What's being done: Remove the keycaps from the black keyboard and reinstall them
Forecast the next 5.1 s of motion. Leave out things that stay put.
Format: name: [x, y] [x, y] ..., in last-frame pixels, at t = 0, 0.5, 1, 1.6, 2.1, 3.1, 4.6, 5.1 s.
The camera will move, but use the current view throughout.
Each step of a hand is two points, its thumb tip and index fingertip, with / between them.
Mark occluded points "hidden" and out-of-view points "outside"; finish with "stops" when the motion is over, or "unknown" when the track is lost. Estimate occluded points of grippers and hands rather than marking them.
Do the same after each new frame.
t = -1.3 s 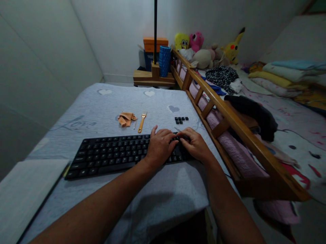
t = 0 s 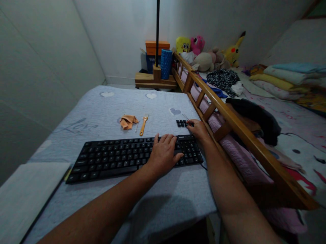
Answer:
keycap puller with black handle and wire loops: [190, 123] [189, 122] [196, 120] [207, 135] [203, 141] stops
right hand: [188, 127]/[185, 124] [188, 127]/[185, 124] [191, 121]/[190, 123] [197, 133]/[196, 138] [195, 141]/[193, 143] stops

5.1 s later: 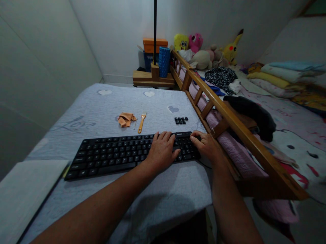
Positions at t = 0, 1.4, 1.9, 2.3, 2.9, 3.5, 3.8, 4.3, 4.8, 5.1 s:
keycap puller with black handle and wire loops: [199, 138] [196, 133] [196, 131] [197, 130] [187, 134] [187, 135] [190, 135] [183, 139] [196, 129] [193, 119]
black keycap: hidden hidden hidden hidden hidden hidden hidden [178, 140] [186, 131] [188, 122]
left hand: [179, 149]/[176, 137] [179, 149]/[176, 137] [179, 149]/[176, 138] [179, 149]/[176, 137] [178, 146]/[178, 143] [177, 145]/[177, 144] [176, 144]/[177, 143] [176, 143]/[176, 142] [178, 146]/[175, 135] [177, 147]/[175, 136]
right hand: [191, 137]/[191, 141] [190, 138]/[191, 139] [190, 137]/[190, 137] [191, 135]/[191, 136] [179, 139]/[180, 139] [179, 140]/[180, 139] [183, 135]/[184, 139] [180, 142]/[176, 139] [188, 132]/[187, 131] [190, 123]/[188, 122]

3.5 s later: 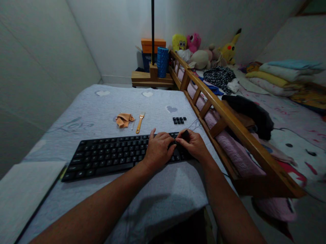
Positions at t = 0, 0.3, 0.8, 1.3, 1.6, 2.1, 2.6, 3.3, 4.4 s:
keycap puller with black handle and wire loops: [185, 135] [188, 135] [181, 139] [194, 128] [191, 119] [189, 119] [190, 119] [208, 130] [195, 141]
black keycap: hidden hidden [176, 140] [184, 130] [187, 122] stops
left hand: [175, 144]/[175, 144] [175, 144]/[175, 143] [174, 142]/[175, 142] [176, 146]/[173, 135] stops
right hand: [177, 139]/[178, 139] [181, 134]/[182, 139] [178, 142]/[174, 139] [186, 132]/[185, 130] [188, 123]/[187, 122] [187, 123]/[185, 121] [187, 123]/[186, 120] [201, 125]/[197, 131] [188, 144]/[187, 145]

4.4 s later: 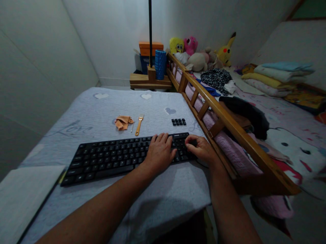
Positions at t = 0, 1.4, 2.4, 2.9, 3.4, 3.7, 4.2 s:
keycap puller with black handle and wire loops: [194, 142] [198, 116] [182, 121] [181, 121] [181, 121] [178, 124] [184, 119]
right hand: [187, 145]/[186, 147] [193, 117]/[189, 120] [179, 125]/[177, 122] [179, 125]/[177, 123] [180, 126]/[177, 123] [177, 129]/[174, 127] [183, 125]/[180, 121]

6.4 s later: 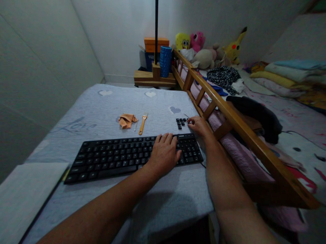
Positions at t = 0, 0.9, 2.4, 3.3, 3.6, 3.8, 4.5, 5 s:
keycap puller with black handle and wire loops: [191, 120] [190, 120] [187, 120] [203, 135] [202, 145] [202, 147] stops
right hand: [189, 125]/[187, 123] [188, 124]/[186, 122] [185, 125]/[182, 123] [198, 131]/[193, 139] [194, 144]/[196, 147] [195, 146]/[194, 148] [196, 145]/[193, 147] [194, 149]/[192, 149]

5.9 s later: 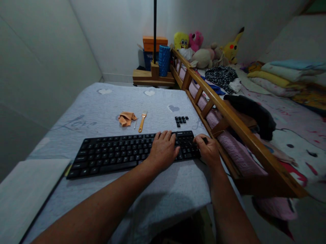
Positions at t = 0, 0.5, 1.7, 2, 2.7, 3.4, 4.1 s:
keycap puller with black handle and wire loops: [204, 140] [186, 142] [191, 122] [191, 122] [194, 123] [194, 122] [188, 122]
black keycap: hidden [181, 144] [186, 126] [187, 126] [189, 126] [189, 125] [183, 126]
right hand: [197, 137]/[195, 144] [184, 146]/[180, 144] [187, 128]/[185, 126] [188, 128]/[185, 126] [190, 128]/[191, 125] [189, 127]/[188, 125] [183, 127]/[182, 124]

